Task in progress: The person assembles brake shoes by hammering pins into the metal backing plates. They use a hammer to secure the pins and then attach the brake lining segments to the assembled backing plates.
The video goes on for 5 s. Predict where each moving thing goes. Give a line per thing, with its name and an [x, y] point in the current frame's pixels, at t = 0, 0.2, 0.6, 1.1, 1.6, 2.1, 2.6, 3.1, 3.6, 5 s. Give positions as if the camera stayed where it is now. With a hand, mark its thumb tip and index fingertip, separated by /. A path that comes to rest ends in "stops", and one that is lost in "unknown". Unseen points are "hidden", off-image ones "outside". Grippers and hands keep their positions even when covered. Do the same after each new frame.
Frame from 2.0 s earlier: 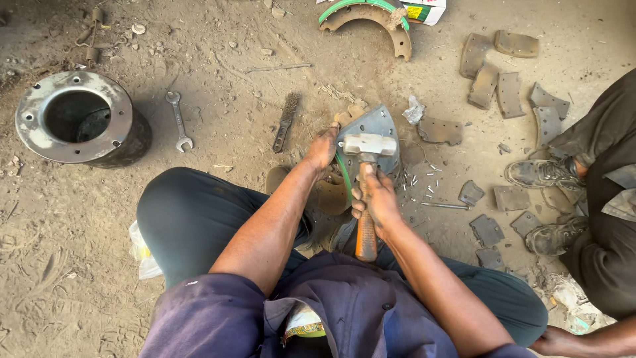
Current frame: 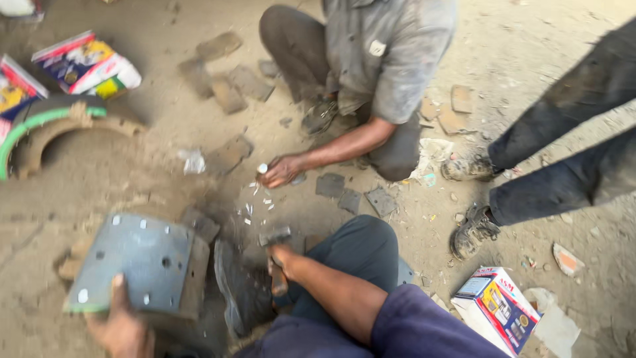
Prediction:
steel hammer with orange-brown handle: [277, 261] [275, 253] [282, 252] [293, 252] [262, 277] [203, 266] [160, 228] [178, 204] [172, 201] [134, 190]
curved metal brake shoe with one grey lining: [137, 266] [139, 261] [152, 248] [156, 240] [155, 243] [157, 244] [157, 245] [155, 248] stops
left hand: [116, 284]/[103, 278] [154, 265]/[127, 269] [170, 257]/[152, 252] [176, 253]/[161, 248] [175, 255]/[158, 253] [177, 255]/[164, 251] [177, 255]/[164, 252] [177, 258]/[165, 254] [174, 259]/[165, 255] [178, 261]/[169, 258]
right hand: [262, 245]/[264, 251] [257, 244]/[260, 248] [269, 253]/[277, 257] [290, 258]/[293, 259] [261, 300]/[249, 283] [199, 279]/[197, 272] [148, 239]/[158, 230] [164, 215]/[174, 208] [152, 211]/[167, 205] [109, 208]/[127, 200]

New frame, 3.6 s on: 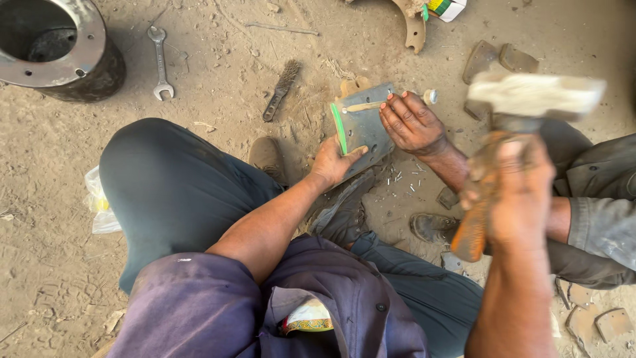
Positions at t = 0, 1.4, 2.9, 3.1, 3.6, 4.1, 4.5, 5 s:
steel hammer with orange-brown handle: [510, 147] [524, 118] [385, 224] stops
curved metal brake shoe with one grey lining: [363, 127] [360, 130] [357, 130] [357, 137] [354, 154] [357, 163] [432, 152] [370, 195]
left hand: [365, 150]/[359, 140] [362, 153]/[356, 143] [355, 152]/[347, 141] [333, 138]/[329, 137] [321, 177]/[310, 190] [329, 184]/[315, 193] [350, 97]/[345, 102] [332, 73]/[354, 76]
right hand: [506, 140]/[491, 141] [512, 112]/[495, 113] [405, 110]/[412, 108] [396, 84]/[395, 90] [396, 94]/[389, 111] [413, 108]/[407, 122] [625, 166]/[589, 155] [503, 183]/[473, 159]

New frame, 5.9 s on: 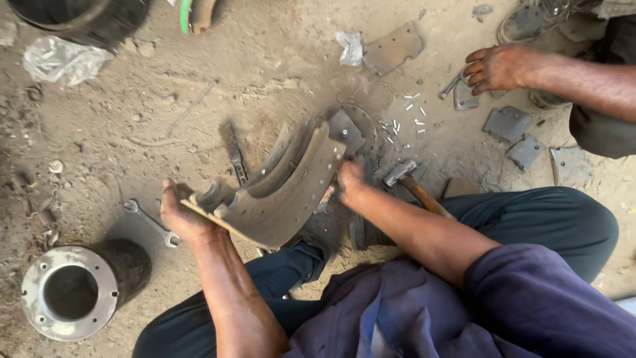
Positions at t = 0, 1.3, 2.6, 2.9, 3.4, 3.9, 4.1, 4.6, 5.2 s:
steel hammer with orange-brown handle: [416, 190] [411, 183] [531, 39] [371, 123] [494, 61] [460, 3] [535, 15] [404, 145] [429, 180]
curved metal brake shoe with one grey lining: [278, 187] [300, 156] [292, 155] [292, 150] [293, 150] [292, 150] [293, 150] [292, 155] [298, 152]
left hand: [166, 184]/[180, 193] [212, 127]/[229, 146] [208, 109]/[229, 133] [213, 109]/[225, 128] [211, 107]/[234, 130] [208, 105]/[234, 132] [209, 102]/[231, 130] [207, 109]/[233, 137] [220, 105]/[237, 130]
right hand: [338, 161]/[331, 159] [393, 181]/[401, 175] [442, 89]/[441, 87] [391, 134]/[392, 145] [415, 122]/[422, 118] [465, 56]/[448, 73] [515, 41]/[476, 42] [413, 153]/[412, 165] [350, 161]/[352, 133]

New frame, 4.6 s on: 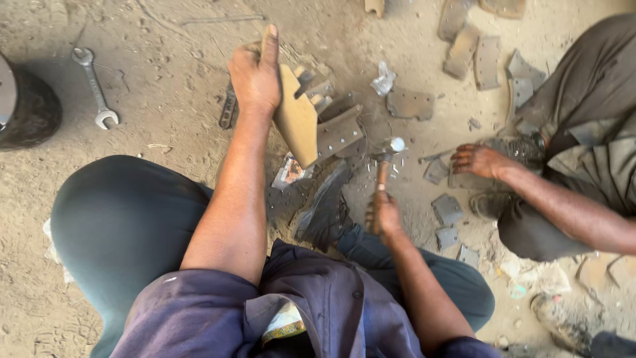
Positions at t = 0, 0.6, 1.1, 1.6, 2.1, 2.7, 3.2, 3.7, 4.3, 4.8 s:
steel hammer with orange-brown handle: [383, 176] [379, 217] stops
curved metal brake shoe with one grey lining: [308, 119] [311, 121] [306, 109] [271, 105] [302, 137] [314, 157] [320, 181] [317, 179] [337, 182] [332, 163]
left hand: [274, 27]/[269, 68] [282, 34]/[273, 66] [262, 10]/[257, 35] outside/[233, 2] outside/[290, 20] [318, 63]/[310, 55] [326, 108]/[327, 111] [325, 148]/[309, 128] [341, 153]/[317, 156] [332, 140]/[320, 136]
right hand: [381, 188]/[373, 197] [339, 159]/[352, 140] [311, 133]/[307, 117] [290, 164]/[283, 161] [310, 185]/[301, 169] [318, 173]/[300, 168] [321, 188]/[304, 189] [351, 175]/[333, 181] [364, 176]/[368, 182] [359, 172]/[368, 167]

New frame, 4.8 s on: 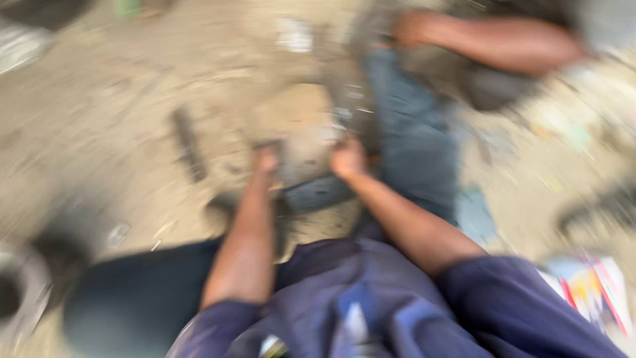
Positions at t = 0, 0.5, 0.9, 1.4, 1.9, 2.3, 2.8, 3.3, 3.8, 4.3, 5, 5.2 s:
curved metal brake shoe with one grey lining: [303, 147] [297, 147] [296, 149] [299, 150] [301, 153] [314, 192] [302, 156] stops
grey brake lining segment with green edge: [475, 215] [475, 215] [465, 223] [474, 224] [561, 174] [300, 138] [299, 151] stops
left hand: [286, 129]/[280, 131] [266, 134]/[268, 141] [265, 133]/[268, 140] [256, 126]/[247, 137] [232, 86]/[230, 85] [260, 112]/[257, 113] [274, 139]/[246, 133] [267, 147]/[250, 141] [273, 149]/[262, 145] [273, 149]/[256, 143] [269, 146]/[255, 143] [269, 154]/[260, 153]
right hand: [331, 139]/[338, 128] [492, 206]/[501, 199] [473, 241]/[470, 247] [485, 229]/[486, 233] [600, 196]/[608, 185] [337, 118]/[333, 117] [336, 143]/[343, 126] [337, 152]/[333, 131] [339, 150]/[334, 129] [338, 150]/[333, 130] [345, 143]/[342, 132] [343, 151]/[341, 141]

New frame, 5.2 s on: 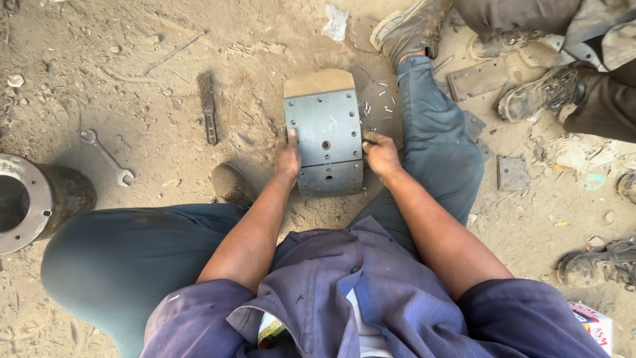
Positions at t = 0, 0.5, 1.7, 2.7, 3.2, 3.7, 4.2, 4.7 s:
grey brake lining segment with green edge: [323, 128] [324, 126] [315, 118] stops
left hand: [292, 129]/[283, 128] [298, 129]/[291, 131] [299, 118]/[286, 119] [471, 138]/[489, 90] [285, 99]/[277, 62] [282, 101]/[278, 67] [261, 99]/[257, 70] [230, 119]/[231, 92]
right hand: [364, 142]/[364, 133] [363, 145]/[363, 130] [372, 134]/[372, 127] [346, 133]/[353, 124] [354, 120]/[362, 113] [336, 134]/[340, 126] [365, 115]/[370, 113] [352, 114]/[352, 96]

